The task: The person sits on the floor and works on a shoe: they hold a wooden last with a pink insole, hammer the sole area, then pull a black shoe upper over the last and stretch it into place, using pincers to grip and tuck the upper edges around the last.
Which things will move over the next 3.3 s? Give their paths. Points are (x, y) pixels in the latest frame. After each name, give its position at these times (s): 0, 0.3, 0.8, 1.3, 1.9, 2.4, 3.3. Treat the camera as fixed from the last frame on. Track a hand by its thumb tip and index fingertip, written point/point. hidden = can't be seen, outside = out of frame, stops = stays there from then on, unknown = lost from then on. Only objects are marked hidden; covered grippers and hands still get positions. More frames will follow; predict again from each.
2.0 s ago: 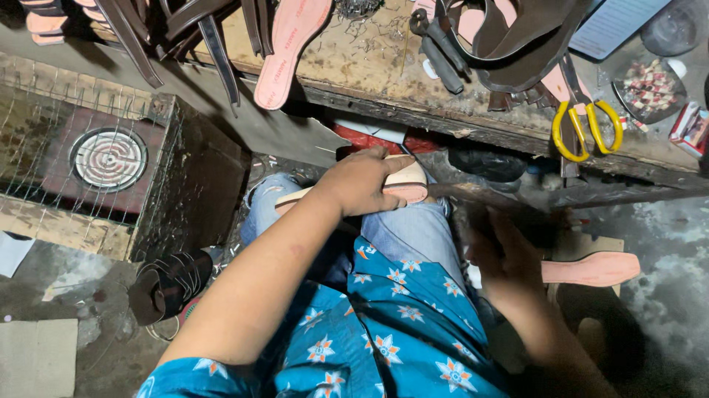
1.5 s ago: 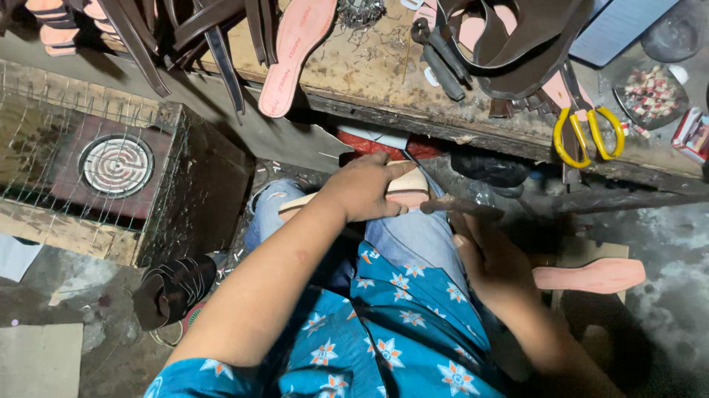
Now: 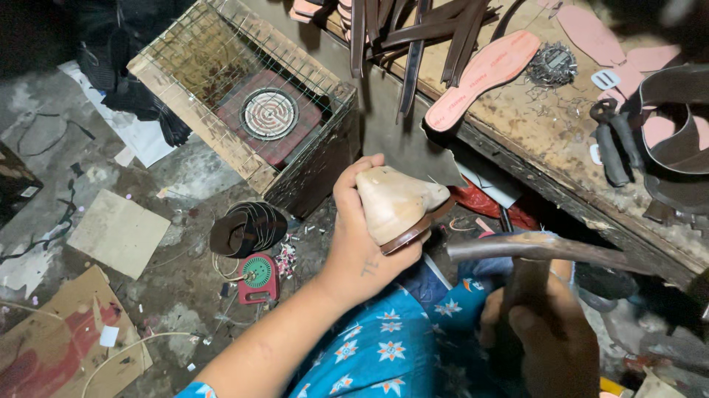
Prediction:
wooden shoe last: (399, 205) (395, 209) (394, 218) (421, 245) (408, 247) (398, 224) (216, 164)
cobbler's hammer: (530, 282) (524, 289) (522, 282) (534, 387) stops
left hand: (425, 233)/(369, 161) (428, 241)/(370, 164) (421, 250)/(381, 168) (436, 275)/(422, 192) (365, 236)/(406, 241) (361, 196)/(405, 192) (268, 216)/(236, 198)
right hand: (518, 317)/(506, 291) (502, 315)/(496, 308) (532, 315)/(538, 296) (509, 324)/(500, 292) (448, 300)/(443, 253) (404, 289)/(443, 221) (500, 310)/(509, 273)

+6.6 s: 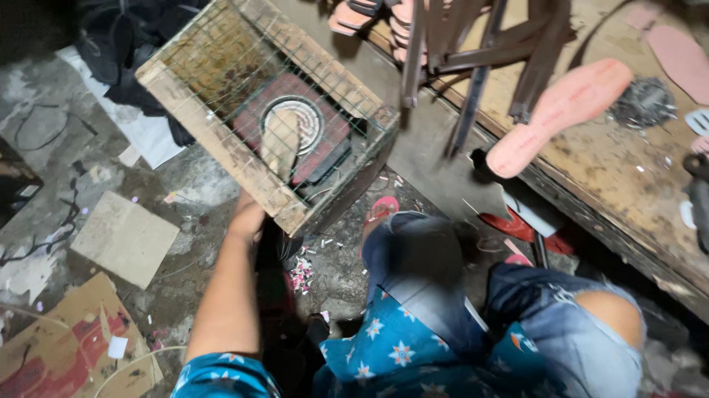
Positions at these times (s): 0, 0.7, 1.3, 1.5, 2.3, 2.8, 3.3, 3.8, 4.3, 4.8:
wooden shoe last: (280, 146) (275, 224) (469, 293) (508, 313) (490, 311) (486, 300) (467, 288) (472, 299) (481, 303) (479, 303)
black shoe upper with brown lining: hidden outside outside (673, 235) (507, 260) (423, 213) (168, 195) (273, 137) (284, 139) (276, 142)
left hand: (276, 186)/(262, 167) (283, 283)/(268, 239) (422, 311)/(455, 273) (501, 326)/(522, 243) (440, 270)/(431, 213) (338, 217)/(353, 213) (154, 234)/(160, 229) (238, 164)/(254, 160) (251, 159)/(264, 157) (250, 160)/(257, 164)
right hand: (543, 389)/(552, 374) outside outside (651, 326)/(665, 319) (576, 326)/(555, 310) (556, 292)/(547, 273) (486, 324)/(507, 269) (495, 333)/(515, 276) (512, 345)/(543, 293) (508, 340)/(541, 291)

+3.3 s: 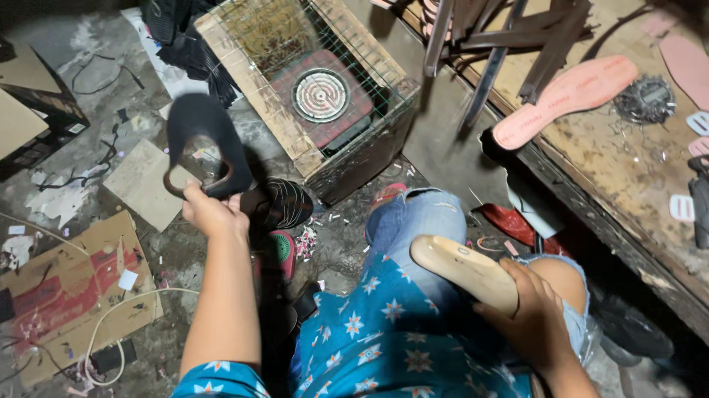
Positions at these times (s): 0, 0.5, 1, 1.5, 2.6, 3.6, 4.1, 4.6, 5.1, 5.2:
wooden shoe last: (465, 272) (468, 282) (477, 289) (475, 288) (481, 304) (483, 284) (504, 285) stops
black shoe upper with brown lining: (206, 146) (306, 113) (316, 116) (309, 118) (298, 93) (258, 152) (463, 255) (678, 291) outside outside
left hand: (188, 177)/(193, 176) (271, 131)/(286, 131) (283, 129)/(295, 130) (282, 130)/(288, 134) (275, 122)/(291, 115) (235, 170)/(250, 158) (379, 282)/(397, 248) (449, 361)/(435, 343) outside outside
right hand: (479, 310)/(506, 261) (486, 320)/(513, 268) (501, 334)/(538, 290) (498, 329)/(536, 288) (506, 341)/(543, 309) (485, 344)/(499, 322) (473, 318)/(481, 272) outside (628, 269)/(650, 254) (516, 303)/(532, 275)

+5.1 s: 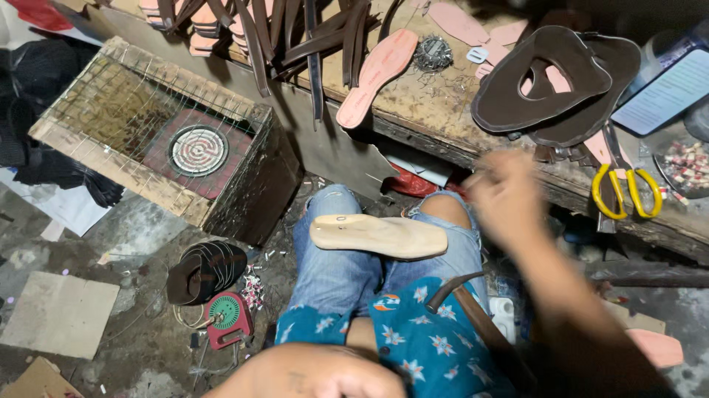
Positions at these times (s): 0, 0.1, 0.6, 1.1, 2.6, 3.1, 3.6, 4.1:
cobbler's hammer: (471, 312) (471, 312) (483, 306) (462, 286) (459, 292) (467, 296) (476, 300) (476, 300)
left hand: outside/(387, 391) (396, 392)/(422, 381) (385, 300)/(383, 303) (389, 327)/(391, 319) (403, 327)/(400, 320) (392, 327)/(398, 334) (408, 320)/(409, 318) (406, 317)/(404, 324)
right hand: (479, 184)/(487, 166) (422, 250)/(423, 221) (471, 310)/(484, 281) (459, 289)/(460, 269) (449, 297)/(450, 274) (457, 311)/(449, 282) (424, 333)/(413, 320) (435, 327)/(434, 332)

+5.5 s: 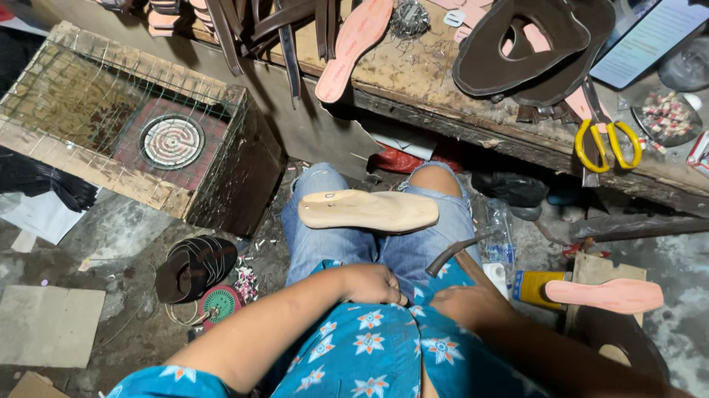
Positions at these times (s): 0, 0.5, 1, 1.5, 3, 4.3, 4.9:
black shoe upper with brown lining: (518, 46) (518, 46) (518, 46) (518, 46) (518, 46) (397, 160) (369, 207)
left hand: (404, 303)/(394, 306) (406, 302)/(400, 305) (403, 305)/(395, 306) (400, 302)/(391, 306) (406, 296)/(388, 301) (258, 180)/(287, 175) (319, 222)/(308, 188)
right hand: (436, 321)/(432, 312) (426, 326)/(409, 317) (431, 325)/(429, 313) (434, 322)/(426, 313) (420, 323)/(427, 315) (429, 201)/(426, 197) (415, 240)/(426, 200)

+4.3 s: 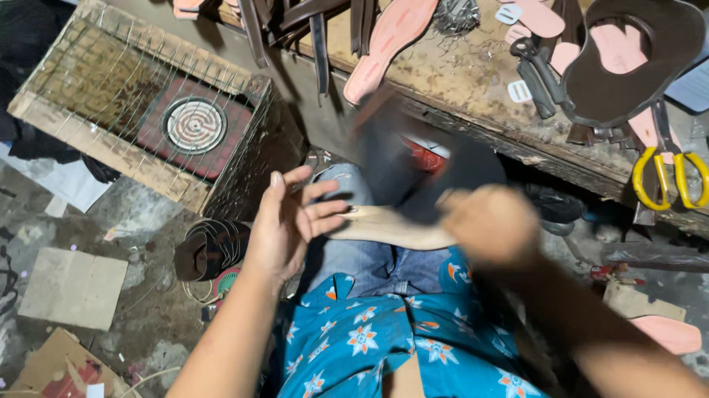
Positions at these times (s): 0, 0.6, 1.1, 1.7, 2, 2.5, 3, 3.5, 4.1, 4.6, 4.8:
wooden shoe last: (388, 228) (388, 228) (388, 228) (383, 225) (390, 231) (379, 230) (332, 206) (332, 212) (332, 215) (337, 213) (358, 224)
black shoe upper with brown lining: (430, 166) (393, 211) (392, 211) (400, 226) (405, 233) (394, 229) (356, 206) (357, 211) (357, 212) (363, 209) (386, 201)
left hand: (280, 178)/(311, 173) (340, 225)/(331, 187) (333, 221)/(318, 189) (322, 218)/(310, 201) (325, 221)/(316, 211) (314, 230)/(317, 218) (261, 210)/(273, 206) (271, 216)/(277, 209) (269, 222)/(275, 215) (275, 226)/(279, 213) (305, 267)/(315, 228)
right hand: (461, 217)/(458, 211) (438, 249)/(454, 208) (461, 228)/(454, 215) (478, 226)/(477, 228) (474, 236)/(474, 239) (466, 228)/(471, 228) (423, 188)/(424, 188) (423, 193)/(424, 194) (423, 195)/(425, 197) (433, 183)/(432, 184) (446, 145)/(443, 143)

